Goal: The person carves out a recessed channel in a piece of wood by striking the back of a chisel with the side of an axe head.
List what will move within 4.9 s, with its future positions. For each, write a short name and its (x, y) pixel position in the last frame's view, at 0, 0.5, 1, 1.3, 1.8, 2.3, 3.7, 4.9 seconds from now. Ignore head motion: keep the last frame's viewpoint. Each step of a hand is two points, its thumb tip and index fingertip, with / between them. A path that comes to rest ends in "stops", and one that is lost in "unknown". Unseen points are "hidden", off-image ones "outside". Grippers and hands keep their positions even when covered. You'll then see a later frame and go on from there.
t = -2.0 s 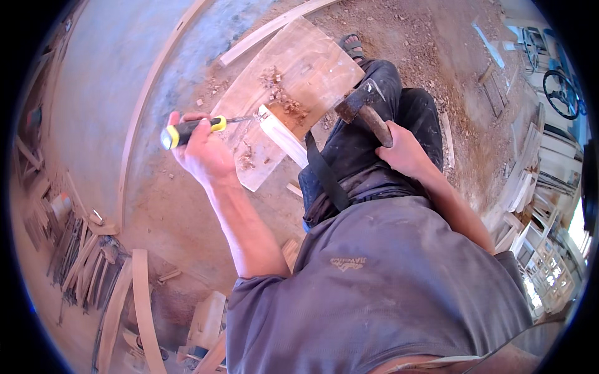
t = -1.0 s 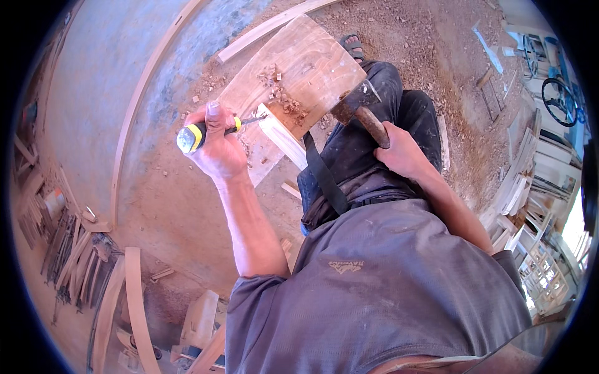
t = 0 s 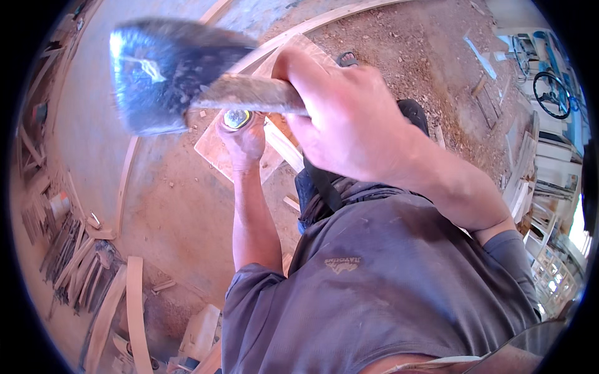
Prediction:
chisel with black and yellow handle: (238, 118) (193, 161) (228, 130) (227, 126) (252, 112) (253, 114) (221, 110) (219, 137)
axe with wooden handle: (225, 92) (325, 106) (322, 110) (311, 59) (277, 83) (289, 81) (338, 44) (319, 107)
left hand: (262, 103)/(255, 100) (166, 150)/(173, 167) (214, 108)/(213, 123) (244, 98)/(243, 113) (269, 94)/(265, 98) (272, 97)/(265, 99) (244, 94)/(241, 103) (205, 125)/(202, 130)
right hand: (296, 118)/(286, 86) (346, 135)/(344, 114) (340, 139)/(341, 117) (319, 100)/(324, 76) (319, 91)/(315, 76) (327, 105)/(325, 82) (340, 87)/(342, 66) (344, 133)/(345, 117)

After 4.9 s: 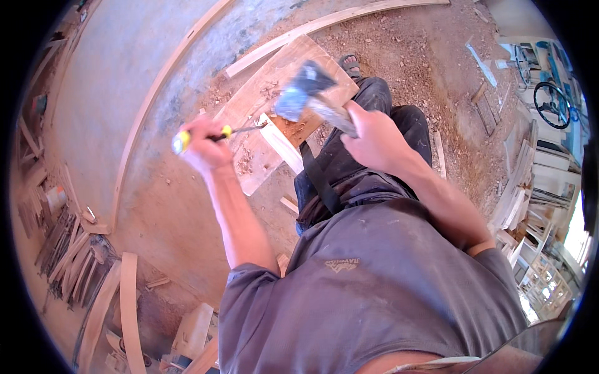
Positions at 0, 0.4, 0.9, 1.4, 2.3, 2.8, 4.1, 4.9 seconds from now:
chisel with black and yellow handle: (221, 134) (216, 125) (226, 124) (226, 113) (249, 107) (245, 120) (275, 176) (290, 184)
axe with wooden handle: (324, 108) (366, 133) (364, 132) (351, 106) (284, 60) (268, 100) (376, 128) (417, 113)
pale wooden beam with notched end: (283, 146) (283, 146) (283, 146) (283, 146) (283, 146) (283, 146) (272, 153) (272, 171)
left hand: (208, 120)/(204, 126) (192, 108)/(192, 114) (206, 102)/(207, 111) (226, 85)/(225, 99) (280, 97)/(270, 98) (266, 105)/(258, 100) (293, 173)/(285, 172) (307, 177)/(280, 185)
right hand: (348, 136)/(349, 119) (375, 164)/(377, 148) (375, 161)/(376, 145) (361, 138)/(363, 120) (307, 98)/(303, 68) (319, 119)/(311, 99) (385, 158)/(378, 144) (415, 127)/(412, 122)

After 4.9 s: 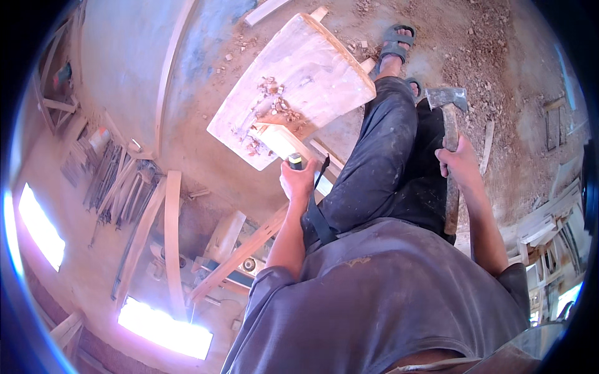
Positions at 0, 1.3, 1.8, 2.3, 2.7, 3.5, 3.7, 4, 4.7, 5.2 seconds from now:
chisel with black and yellow handle: (297, 164) (289, 181) (285, 177) (274, 164) (251, 141) (214, 150) (190, 153) (217, 157) (223, 168) (238, 170)
axe with wooden handle: (451, 131) (369, 168) (358, 167) (366, 165) (330, 212) (204, 156) (261, 111) (336, 115) (328, 147) (244, 250)
left hand: (313, 161)/(290, 161) (300, 172)/(285, 174) (292, 166)/(277, 174) (282, 158)/(269, 163) (260, 138)/(255, 141) (220, 135)/(216, 133) (173, 158)/(164, 147) (197, 150)/(189, 152) (203, 179)/(210, 184) (231, 176)/(232, 180)
right hand: (438, 151)/(442, 137) (350, 191)/(363, 183) (344, 193)/(355, 185) (351, 190)/(362, 183) (302, 192)/(311, 188) (266, 169)/(257, 154) (291, 152)/(290, 128) (336, 155)/(342, 132) (330, 176)/(337, 163) (278, 229)/(276, 222)

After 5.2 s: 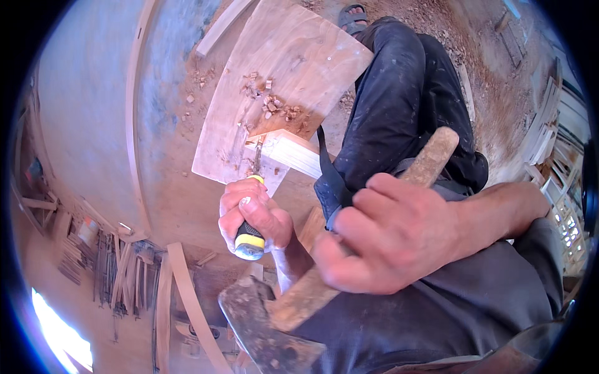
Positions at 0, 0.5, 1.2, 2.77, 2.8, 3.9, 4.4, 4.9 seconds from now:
chisel with black and yellow handle: (255, 185) (260, 177) (240, 177) (257, 181) stops
axe with wooden handle: (314, 292) (286, 252) (302, 271) (281, 282) (280, 295) (294, 308) (277, 262) (266, 274)
left hand: (247, 198)/(250, 203) (253, 185)/(248, 194) (221, 177)/(219, 189) (248, 180)/(247, 192) (247, 182)/(246, 193) (246, 192)/(243, 203) stops
right hand: (350, 239)/(348, 228) (326, 233)/(333, 221) (345, 249)/(339, 234) (332, 245)/(330, 237) (332, 248)/(331, 239) (339, 256)/(340, 248) (319, 242)/(321, 230) (316, 251)/(316, 239)

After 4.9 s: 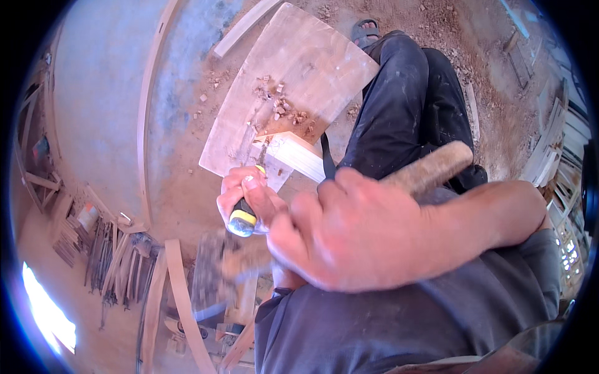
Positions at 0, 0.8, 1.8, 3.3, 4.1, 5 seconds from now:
chisel with black and yellow handle: (257, 175) (244, 212) (300, 163) (211, 214) (212, 198) (234, 175)
axe with wooden handle: (260, 256) (432, 120) (403, 117) (403, 135) (389, 142) (274, 206)
pale wooden beam with notched end: (296, 154) (296, 154) (289, 149) (285, 187) stops
left hand: (251, 183)/(248, 194) (258, 191)/(258, 199) (316, 151)/(283, 162) (184, 220)/(190, 206) (188, 193)/(195, 199) (253, 158)/(250, 166)
right hand: (310, 240)/(311, 226) (428, 157)/(435, 147) (411, 150)/(414, 135) (405, 168)/(411, 159) (395, 179)/(404, 164) (317, 197)/(304, 186)

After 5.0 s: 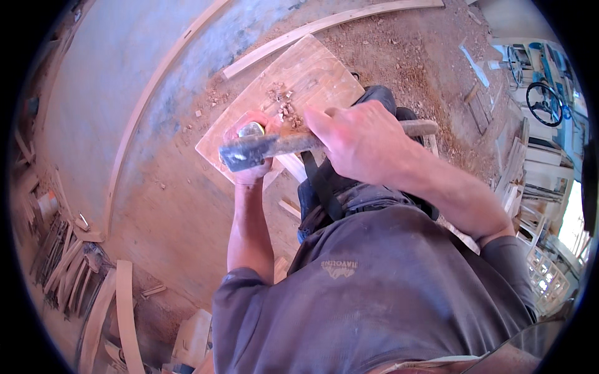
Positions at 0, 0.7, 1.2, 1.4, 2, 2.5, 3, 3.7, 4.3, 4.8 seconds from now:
chisel with black and yellow handle: (251, 131) (236, 145) (221, 137) (236, 144) (230, 141) (239, 143) (247, 145) (229, 141) (227, 144) (237, 158)
axe with wooden handle: (292, 143) (349, 115) (310, 152) (345, 131) (351, 127) (318, 151) (337, 129) (371, 153) (371, 155) (367, 150)
left hand: (272, 119)/(267, 125) (260, 128)/(254, 133) (235, 121)/(234, 128) (226, 131)/(218, 138) (252, 123)/(246, 128) (291, 128)/(280, 126) (259, 133)/(257, 129) (217, 126)/(209, 130) (202, 128)/(195, 137) (250, 129)/(240, 139)
right hand: (330, 137)/(323, 124) (352, 141)/(356, 122) (336, 155)/(333, 139) (355, 158)/(358, 141) (357, 153)/(360, 134) (345, 151)/(345, 140) (357, 149)/(359, 131) (377, 178)/(380, 161) (376, 180)/(379, 163) (374, 173)/(377, 157)

